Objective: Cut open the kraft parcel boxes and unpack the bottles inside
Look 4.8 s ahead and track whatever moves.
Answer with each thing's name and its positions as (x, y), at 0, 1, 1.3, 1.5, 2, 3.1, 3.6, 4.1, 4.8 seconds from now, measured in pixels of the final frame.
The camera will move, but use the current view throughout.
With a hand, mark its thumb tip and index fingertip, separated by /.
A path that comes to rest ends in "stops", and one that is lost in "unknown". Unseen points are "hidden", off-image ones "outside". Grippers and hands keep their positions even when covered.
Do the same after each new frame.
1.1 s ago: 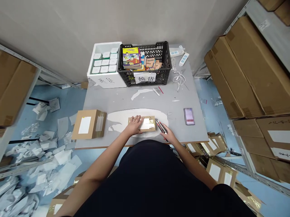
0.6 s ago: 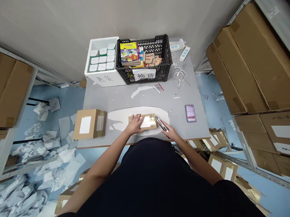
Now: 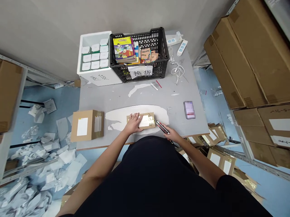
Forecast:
red and black utility knife: (163, 128) (165, 125) (162, 124) (162, 125) (162, 129) (157, 117) (160, 121) (161, 115) (163, 125)
right hand: (164, 135)/(162, 124) (166, 133)/(165, 122) (162, 131)/(161, 120) (162, 132)/(161, 121) (162, 137)/(161, 125) (154, 119)/(155, 115) (156, 123)/(159, 119) (157, 118)/(159, 114) (162, 133)/(163, 121)

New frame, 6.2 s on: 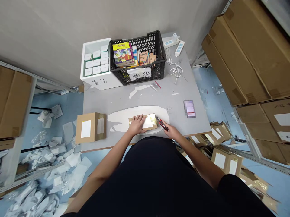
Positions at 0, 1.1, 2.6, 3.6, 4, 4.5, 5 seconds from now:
small taped kraft parcel box: (143, 123) (143, 123) (143, 123) (143, 122) (144, 123) (143, 123) (143, 116)
red and black utility knife: (163, 125) (165, 130) (163, 125) (169, 127) (171, 116) (168, 119) (168, 119)
left hand: (146, 131)/(145, 117) (145, 131)/(145, 117) (145, 131)/(146, 117) (146, 132)/(145, 117) (136, 122)/(129, 115) (128, 117)/(133, 118) (131, 112)/(132, 112)
right hand: (165, 131)/(162, 120) (168, 138)/(164, 126) (165, 132)/(163, 121) (169, 134)/(169, 124) (172, 122)/(174, 117) (156, 113)/(153, 113) (153, 110)/(153, 107)

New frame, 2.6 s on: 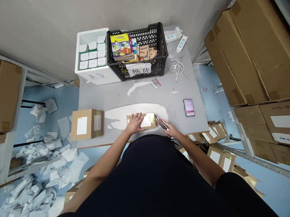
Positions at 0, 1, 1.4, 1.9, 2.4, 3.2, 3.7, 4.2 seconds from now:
small taped kraft parcel box: (141, 121) (141, 121) (142, 121) (142, 121) (141, 114) (143, 118) stops
red and black utility knife: (162, 124) (168, 126) (171, 115) (168, 118) (168, 118) (168, 118) (169, 117) (139, 125)
left hand: (144, 130)/(144, 116) (145, 130)/(144, 115) (134, 120)/(128, 113) (126, 115)/(131, 115) (129, 110)/(131, 109) (132, 123)/(129, 117) (138, 132)/(142, 126) (139, 134)/(141, 126)
right hand: (164, 131)/(162, 119) (168, 133)/(168, 123) (171, 120)/(173, 116) (155, 112)/(152, 111) (152, 109)/(152, 105) (158, 116)/(158, 111) (170, 122)/(173, 118) (149, 125)/(142, 119)

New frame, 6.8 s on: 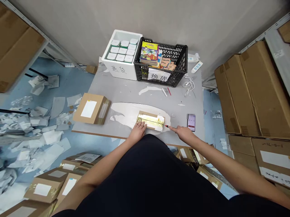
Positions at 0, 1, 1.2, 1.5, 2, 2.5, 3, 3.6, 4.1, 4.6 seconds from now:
red and black utility knife: (169, 127) (172, 127) (171, 126) (171, 128) (171, 127) (170, 129) (172, 130) (170, 133) (170, 137) (172, 129)
left hand: (143, 131)/(147, 125) (148, 127)/(153, 115) stops
right hand: (181, 132)/(169, 126) (170, 132)/(171, 125) (170, 132)/(171, 124) (169, 133)/(171, 125) (169, 133)/(170, 124) (169, 135)/(169, 126) (171, 137)/(171, 128) (167, 139)/(169, 131) (168, 143)/(169, 134) (170, 130)/(169, 129)

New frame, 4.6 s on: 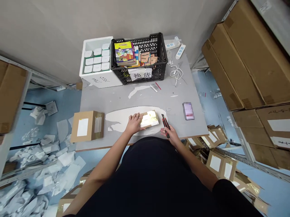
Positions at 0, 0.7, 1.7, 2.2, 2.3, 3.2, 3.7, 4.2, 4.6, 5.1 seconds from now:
red and black utility knife: (166, 125) (156, 113) (166, 119) (166, 121) (166, 120) (166, 122) (167, 125) (167, 129) (171, 129) (166, 123)
left hand: (145, 129)/(143, 115) (138, 119)/(135, 112) (144, 128)/(144, 114) (146, 129)/(148, 115) stops
right hand: (165, 127)/(165, 125) (155, 116)/(156, 114) (165, 124)/(166, 116) (165, 127)/(166, 119) (165, 127)/(166, 119) (167, 129)/(165, 120) (167, 133)/(166, 123) (167, 136)/(166, 126) (170, 135)/(170, 127) (166, 129)/(165, 121)

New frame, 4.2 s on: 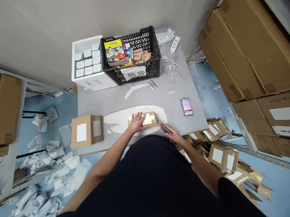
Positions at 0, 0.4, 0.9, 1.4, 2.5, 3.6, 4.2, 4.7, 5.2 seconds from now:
red and black utility knife: (165, 128) (168, 128) (163, 122) (163, 125) (171, 116) (156, 131) stops
right hand: (165, 135)/(164, 125) (168, 134)/(168, 125) (164, 128)/(163, 119) (166, 132)/(164, 123) (172, 119)/(175, 116) (146, 118)/(139, 113) (143, 108)/(143, 105) (144, 127)/(147, 125) (149, 123)/(146, 118)

